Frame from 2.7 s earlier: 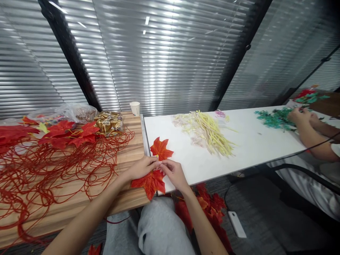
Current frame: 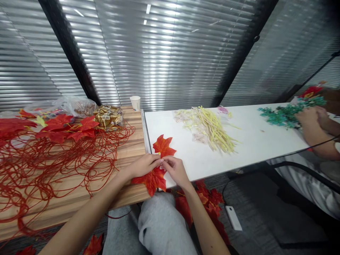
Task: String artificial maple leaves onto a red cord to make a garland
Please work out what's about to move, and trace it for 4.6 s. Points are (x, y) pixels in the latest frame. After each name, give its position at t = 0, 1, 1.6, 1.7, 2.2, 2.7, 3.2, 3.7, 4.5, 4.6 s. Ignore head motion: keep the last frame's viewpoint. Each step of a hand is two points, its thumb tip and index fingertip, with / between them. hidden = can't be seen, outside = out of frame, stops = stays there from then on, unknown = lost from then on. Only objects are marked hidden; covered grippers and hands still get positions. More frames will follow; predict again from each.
left hand: (164, 160)/(160, 168) (163, 160)/(160, 168) (163, 161)/(159, 168) (163, 161)/(159, 167) (162, 159)/(159, 165) (160, 157)/(158, 161) (161, 158)/(159, 163) stops

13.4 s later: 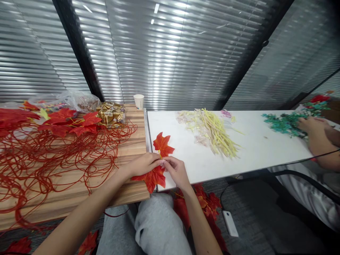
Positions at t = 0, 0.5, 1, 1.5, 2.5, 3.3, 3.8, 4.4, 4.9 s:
red maple leaf pair with yellow stem: (157, 166) (157, 166) (158, 165) (158, 164) (157, 162) (158, 167) (156, 168) (158, 165) (163, 161)
left hand: (165, 161)/(161, 167) (165, 161)/(161, 167) (165, 161)/(160, 167) (166, 162)/(161, 167) (164, 156)/(162, 162) (164, 162)/(158, 167) (164, 161)/(162, 167) (164, 162)/(164, 164) (162, 158)/(165, 158)
right hand: (164, 162)/(160, 161) (164, 162)/(161, 161) (164, 162)/(161, 162) (164, 162)/(161, 161) (165, 160)/(163, 157) (162, 164)/(163, 163) (164, 163)/(164, 161) (170, 159)/(169, 157) (169, 160)/(168, 158)

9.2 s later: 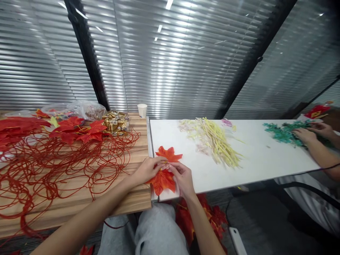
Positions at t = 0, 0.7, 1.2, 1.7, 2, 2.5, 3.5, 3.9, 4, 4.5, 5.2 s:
left hand: (163, 164)/(168, 161) (165, 167)/(169, 164) (164, 167)/(169, 164) (164, 167)/(169, 164) (163, 167)/(169, 165) (163, 168)/(169, 166) (165, 168)/(169, 168) (165, 168)/(169, 168) (165, 169)/(169, 168) (165, 169)/(168, 169) (165, 171)/(167, 172)

